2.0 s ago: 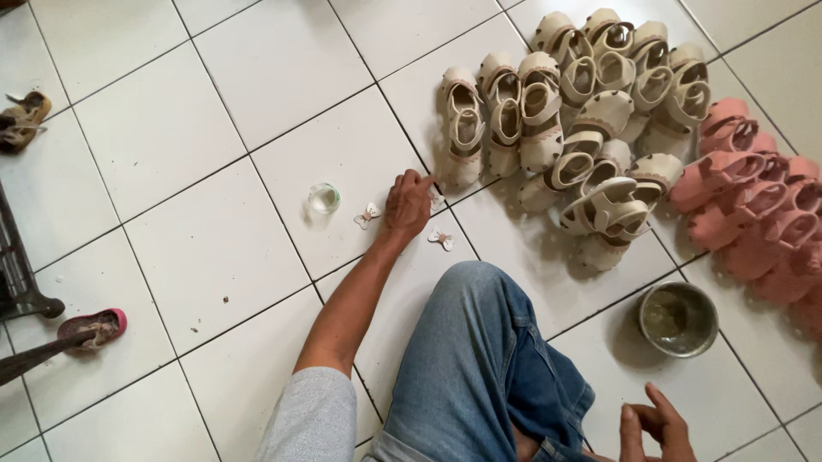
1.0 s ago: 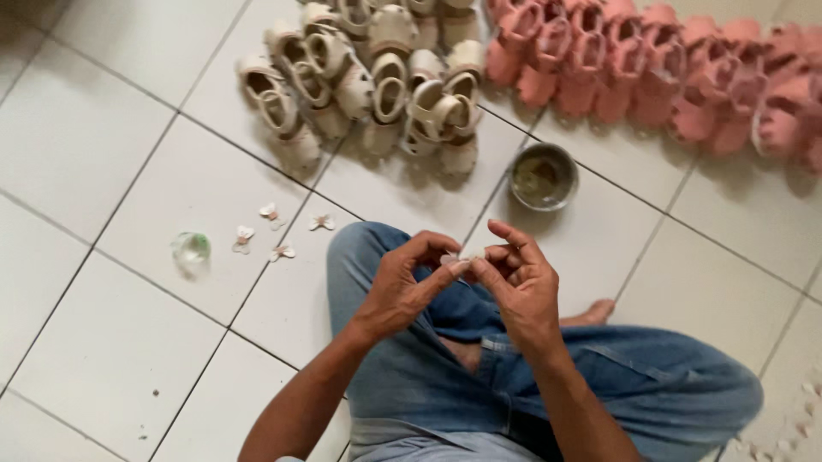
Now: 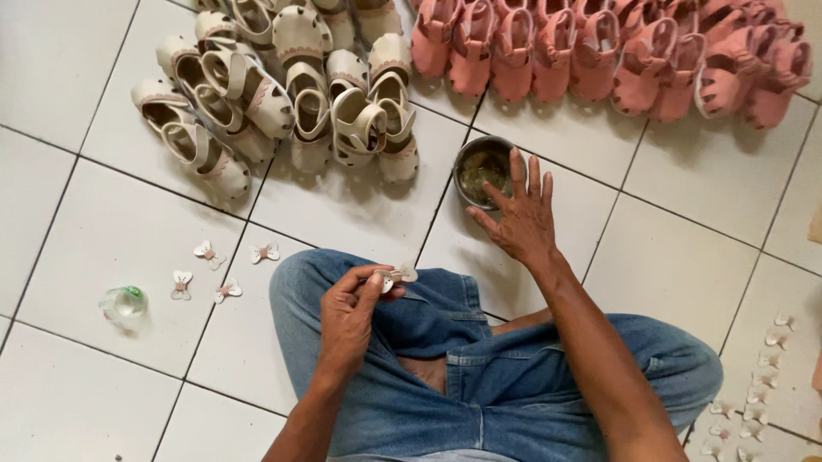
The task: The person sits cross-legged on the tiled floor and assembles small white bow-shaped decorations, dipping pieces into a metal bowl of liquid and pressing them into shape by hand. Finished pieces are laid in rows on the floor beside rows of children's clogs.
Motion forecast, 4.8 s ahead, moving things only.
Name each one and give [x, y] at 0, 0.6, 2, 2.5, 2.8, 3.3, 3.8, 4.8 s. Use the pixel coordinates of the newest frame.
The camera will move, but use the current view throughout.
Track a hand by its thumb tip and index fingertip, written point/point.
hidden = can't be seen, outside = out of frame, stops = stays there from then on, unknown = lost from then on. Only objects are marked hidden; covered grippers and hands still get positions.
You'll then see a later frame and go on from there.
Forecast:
small white bow decoration: [397, 276] [436, 276] [466, 301] [456, 289] [431, 250] [440, 247] [459, 254] [460, 269]
left hand: [378, 276]/[394, 270] [414, 274]/[429, 268] [451, 305]/[469, 293] [436, 294]/[454, 282] [415, 253]/[426, 251] [424, 251]/[434, 249] [439, 264]/[451, 257] [439, 268]/[449, 265]
right hand: [471, 213]/[485, 186] [480, 256]/[481, 233] [488, 319]/[478, 307] [484, 323]/[474, 309] [480, 211]/[495, 184] [480, 237]/[486, 219] [481, 287]/[474, 267] [474, 309]/[461, 292]

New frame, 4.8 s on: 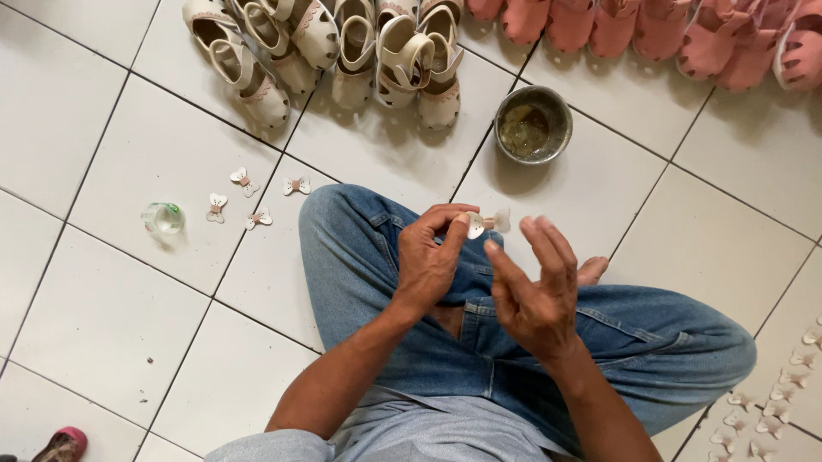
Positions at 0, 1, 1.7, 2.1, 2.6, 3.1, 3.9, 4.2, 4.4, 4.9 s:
small white bow decoration: [487, 223] [472, 248] [594, 292] [679, 351] [691, 372] [688, 373] hidden hidden hidden hidden
left hand: [467, 217]/[477, 217] [441, 244]/[457, 238] [548, 271]/[564, 271] [612, 319]/[618, 325] [539, 253]/[548, 252] [471, 221]/[465, 238] [431, 247]/[423, 274] [467, 248]/[465, 258] [397, 230]/[406, 252] [259, 203]/[230, 195]
right hand: [497, 262]/[487, 240] [504, 251]/[524, 209] [640, 320]/[674, 288] [696, 380]/[730, 376] [707, 383]/[735, 382] [711, 392]/[737, 385] [755, 431]/[789, 428] unknown

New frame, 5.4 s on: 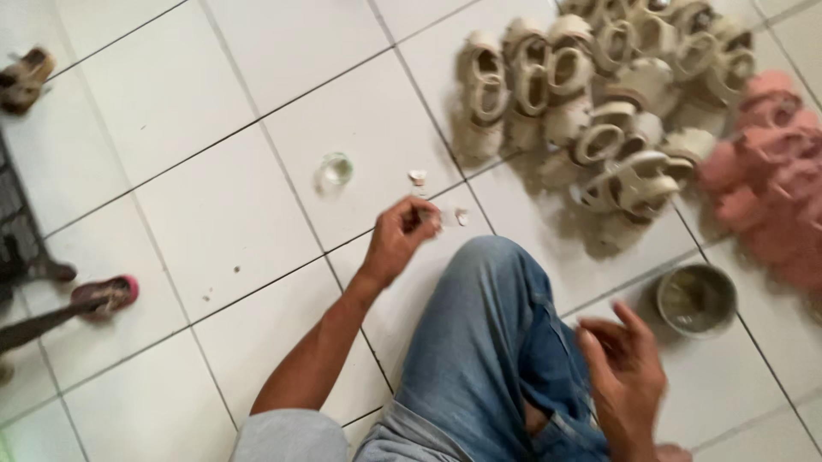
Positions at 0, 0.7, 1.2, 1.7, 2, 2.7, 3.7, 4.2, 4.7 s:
small white bow decoration: [430, 218] [563, 332] [549, 316] [600, 367] [609, 380] [614, 389] [599, 367] [606, 376] [608, 368]
left hand: [438, 221]/[438, 213] [533, 317]/[542, 315] [518, 309]/[529, 310] [567, 355]/[580, 353] [574, 367]/[588, 366] [577, 373]/[586, 372] [566, 349]/[571, 353] [568, 353]/[580, 358] [570, 350]/[585, 347]
right hand: [587, 336]/[617, 303] [627, 325]/[662, 310] [619, 308]/[641, 304] [595, 372]/[627, 348] [602, 403]/[612, 389] [600, 405]/[627, 382] [606, 364]/[623, 338] [617, 393]/[636, 373] [578, 398]/[581, 372]

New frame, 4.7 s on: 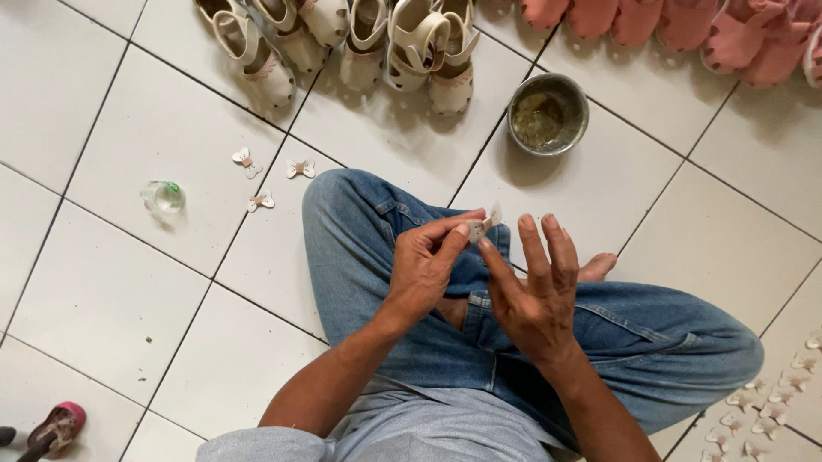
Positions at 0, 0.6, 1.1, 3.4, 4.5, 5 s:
small white bow decoration: [484, 225] [487, 223] [641, 303] hidden hidden hidden
small white bow decoration: [245, 162] [245, 162] [245, 162] [245, 162] [278, 152] [423, 209]
left hand: [466, 226]/[482, 213] [459, 224]/[473, 212] [411, 229]/[428, 221] [306, 204]/[330, 217] [291, 157]/[278, 150] [430, 218]/[432, 200]
right hand: [499, 261]/[482, 239] [487, 264]/[474, 237] [503, 253]/[522, 213] [629, 227]/[660, 207] [555, 244]/[572, 209] [464, 210]/[482, 161]

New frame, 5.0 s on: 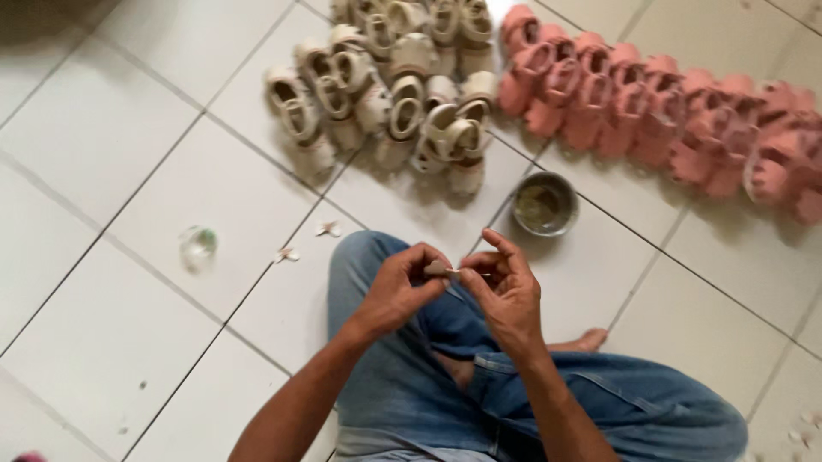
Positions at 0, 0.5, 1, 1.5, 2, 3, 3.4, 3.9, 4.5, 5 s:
small white bow decoration: [441, 271] [447, 279] [457, 281] [497, 304] [497, 298] [498, 296] [491, 293] [483, 299] [696, 407] [695, 425]
left hand: [440, 282]/[443, 266] [438, 281]/[452, 280] [447, 281]/[461, 281] [479, 299]/[494, 303] [481, 295]/[498, 296] [477, 294]/[492, 290] [471, 290]/[488, 290] [453, 287]/[467, 281] [426, 262]/[434, 258] [426, 246]/[423, 257]
right hand: [472, 277]/[489, 236] [515, 241]/[535, 214] [515, 261]/[523, 257] [518, 321]/[526, 294] [512, 339]/[508, 314] [497, 333]/[488, 306] [497, 332]/[488, 303] [517, 312]/[536, 283] [711, 416]/[736, 420] [712, 440]/[738, 449]

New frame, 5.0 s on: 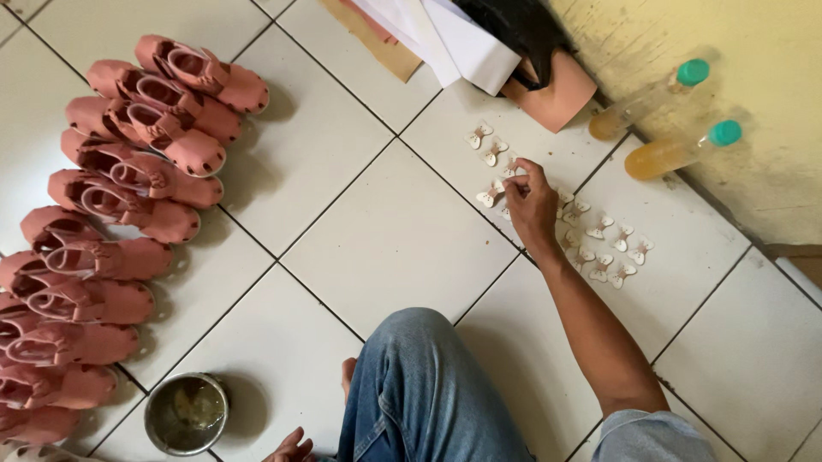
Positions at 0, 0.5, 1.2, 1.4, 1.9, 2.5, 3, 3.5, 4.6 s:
left hand: [287, 424]/[307, 411] [288, 438]/[303, 452] [309, 455]/[328, 453] outside outside outside outside outside outside
right hand: [506, 182]/[516, 160] [529, 177]/[525, 160] [425, 208]/[416, 191] [382, 246]/[376, 225] [363, 277]/[343, 253] [329, 329]/[304, 310] [289, 403]/[257, 386] outside [287, 434]/[271, 417]

